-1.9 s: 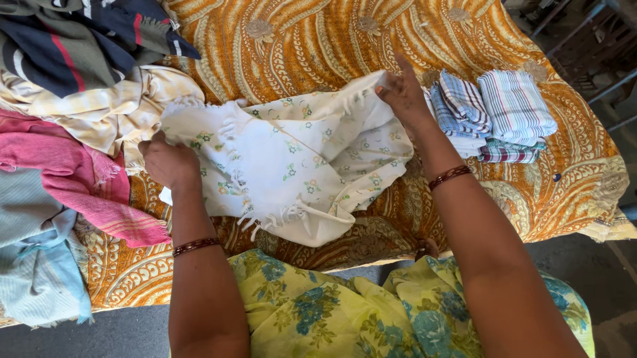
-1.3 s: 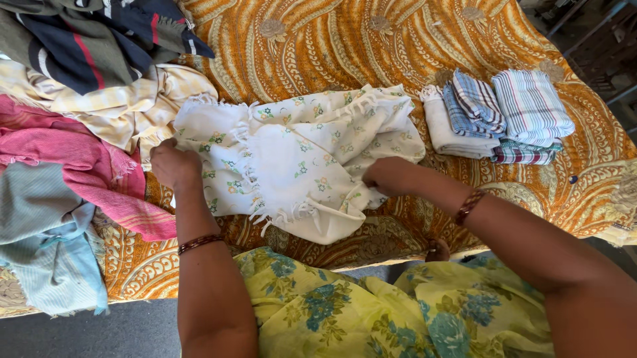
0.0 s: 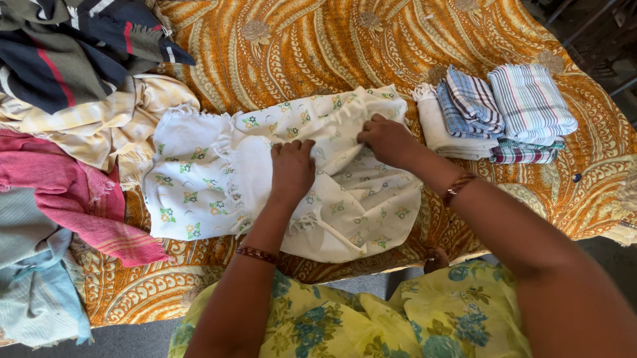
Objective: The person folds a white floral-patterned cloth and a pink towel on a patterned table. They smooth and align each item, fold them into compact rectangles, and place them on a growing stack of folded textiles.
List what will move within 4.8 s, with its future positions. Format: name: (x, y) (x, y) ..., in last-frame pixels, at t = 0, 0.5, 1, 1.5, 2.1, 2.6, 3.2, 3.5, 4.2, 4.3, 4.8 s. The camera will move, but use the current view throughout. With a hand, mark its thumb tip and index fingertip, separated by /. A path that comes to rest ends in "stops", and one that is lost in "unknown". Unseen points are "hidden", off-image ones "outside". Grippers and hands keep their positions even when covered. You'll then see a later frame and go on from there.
white floral-patterned cloth: (287, 174) (287, 173) (293, 177) (291, 175) (299, 152) (296, 164) (291, 160) (286, 176) (291, 182) (291, 182) (302, 177)
left hand: (313, 162)/(312, 143) (253, 148)/(244, 136) (245, 150)/(230, 141) (248, 160)/(235, 167) (231, 127)/(220, 115) (194, 167)/(157, 154) (188, 167)/(175, 169) (164, 192)/(139, 190) (262, 146)/(255, 132) (253, 140)/(239, 119) (226, 119)/(222, 118)
right hand: (367, 145)/(361, 143) (376, 164)/(384, 158) (404, 100)/(401, 91) (318, 244)/(334, 226) (403, 71)/(406, 54) (392, 164)/(398, 143) (408, 182)/(399, 174) (417, 217)/(412, 207) (387, 127)/(383, 98) (391, 127)/(387, 107) (406, 101)/(409, 93)

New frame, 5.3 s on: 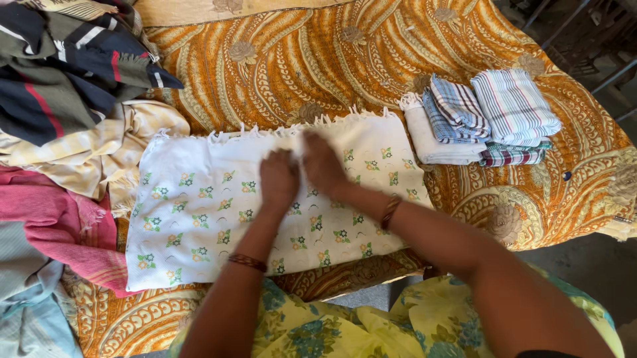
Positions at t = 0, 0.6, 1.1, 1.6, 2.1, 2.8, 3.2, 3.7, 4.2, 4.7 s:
white floral-patterned cloth: (283, 202) (284, 195) (282, 199) (279, 195) (279, 196) (278, 195) (281, 145) (277, 164) (275, 175) (274, 178)
left hand: (295, 165)/(289, 154) (253, 151)/(233, 132) (226, 157)/(209, 139) (215, 160)/(203, 120) (217, 163)/(214, 122) (212, 160)/(207, 141) (163, 80)/(158, 83) (145, 154)/(150, 144) (138, 182)/(142, 179) (137, 201)/(144, 189)
right hand: (306, 153)/(305, 135) (362, 143)/(374, 122) (370, 139)/(370, 112) (365, 139)/(353, 113) (367, 143)/(349, 105) (366, 142)/(363, 121) (380, 88)/(376, 81) (414, 143)/(404, 128) (413, 182)/(402, 165) (412, 176)/(408, 174)

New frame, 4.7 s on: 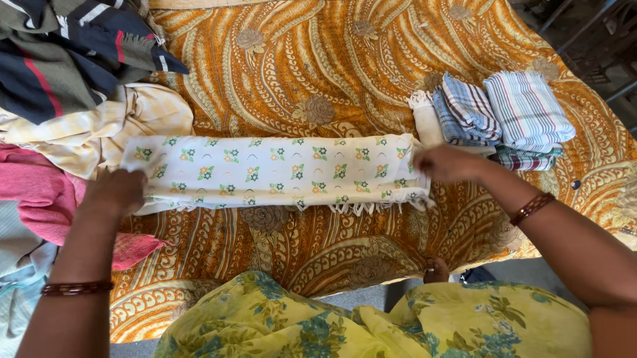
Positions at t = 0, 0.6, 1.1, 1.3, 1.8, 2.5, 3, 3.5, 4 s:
left hand: (134, 193)/(142, 180) (261, 151)/(238, 135) (258, 150)/(236, 134) (257, 149)/(234, 135) (257, 145)/(233, 134) (291, 160)/(281, 136) (220, 156)/(200, 138) (189, 160)/(156, 144) (182, 182)/(153, 214)
right hand: (419, 174)/(415, 171) (399, 129)/(416, 131) (397, 136)/(406, 151) (399, 139)/(406, 150) (391, 125)/(397, 124) (317, 161)/(331, 135) (357, 155)/(377, 134) stops

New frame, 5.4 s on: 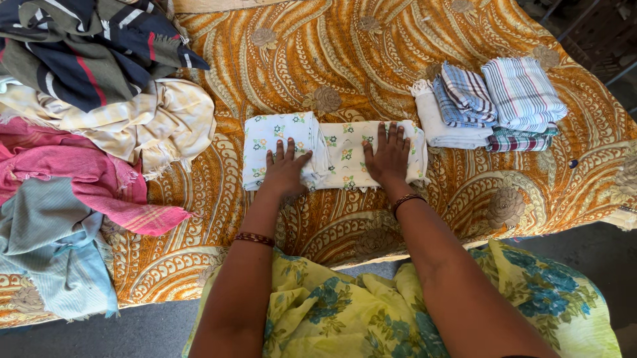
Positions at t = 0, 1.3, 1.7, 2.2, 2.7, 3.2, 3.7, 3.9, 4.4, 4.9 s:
white floral-patterned cloth: (332, 153) (334, 153) (329, 154) (328, 154) (328, 155) (328, 155) (327, 152) (332, 152) (330, 154) (316, 151)
left hand: (306, 189)/(309, 154) (262, 155)/(241, 156) (244, 157)/(229, 154) (311, 158)/(297, 132) (308, 157)/(296, 133) (310, 157)/(298, 131) (309, 155)/(296, 128) (327, 154)/(312, 129) (370, 188)/(348, 154) (390, 204)/(368, 170)
right hand: (366, 143)/(384, 123) (366, 142)/(385, 123) (365, 142)/(384, 124) (366, 142)/(384, 123) (314, 140)/(323, 116) (338, 146)/(347, 125) (391, 147)/(428, 138) (395, 148)/(428, 152) (398, 153)/(431, 147) (376, 130)/(386, 126)

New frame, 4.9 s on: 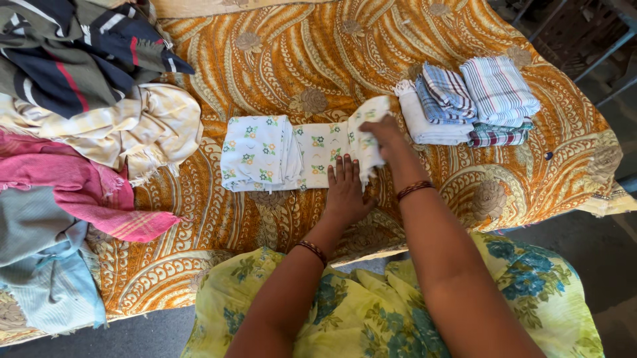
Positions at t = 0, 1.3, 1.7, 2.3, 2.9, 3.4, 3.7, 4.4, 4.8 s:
white floral-patterned cloth: (303, 151) (286, 156) (283, 157) (283, 154) (285, 154) (292, 150) (308, 145) (291, 148) (288, 154)
left hand: (375, 199)/(354, 168) (295, 167)/(284, 163) (298, 144)/(292, 130) (314, 151)/(296, 128) (310, 151)/(296, 130) (313, 148)/(301, 129) (337, 161)/(327, 142) (250, 126)/(278, 134) (273, 133)/(276, 137)
right hand: (359, 129)/(369, 125) (297, 149)/(295, 124) (293, 160)/(291, 133) (301, 157)/(298, 132) (328, 139)/(346, 135) (335, 140)/(339, 137) (342, 126)/(349, 120) (278, 143)/(298, 107) (283, 140)/(285, 116)

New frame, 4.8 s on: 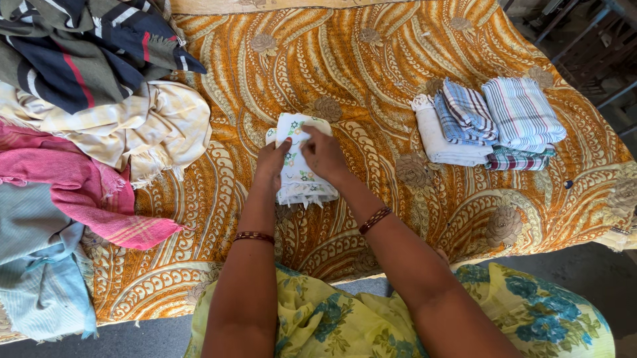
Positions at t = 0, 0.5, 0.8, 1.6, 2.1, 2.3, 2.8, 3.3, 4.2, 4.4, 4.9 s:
white floral-patterned cloth: (304, 161) (296, 162) (297, 163) (295, 163) (297, 159) (300, 161) (306, 154) (298, 159) (321, 142) (322, 142) (317, 146)
left hand: (290, 139)/(292, 142) (276, 147)/(257, 144) (312, 145)/(301, 121) (298, 145)/(280, 123) (287, 144)/(269, 144) (284, 148)/(278, 148) (270, 152)/(295, 141) (277, 157)/(258, 152) (322, 189)/(322, 161) (315, 161)/(312, 145) (321, 196)/(325, 152)
right hand: (301, 147)/(304, 123) (295, 161)/(294, 134) (295, 168)/(297, 133) (298, 163)/(315, 132) (302, 154)/(332, 129) (317, 146)/(319, 137) (328, 142)/(323, 140) (314, 195)/(301, 145) (351, 141)/(349, 137) (355, 146)/(351, 141) (350, 148)/(347, 141)

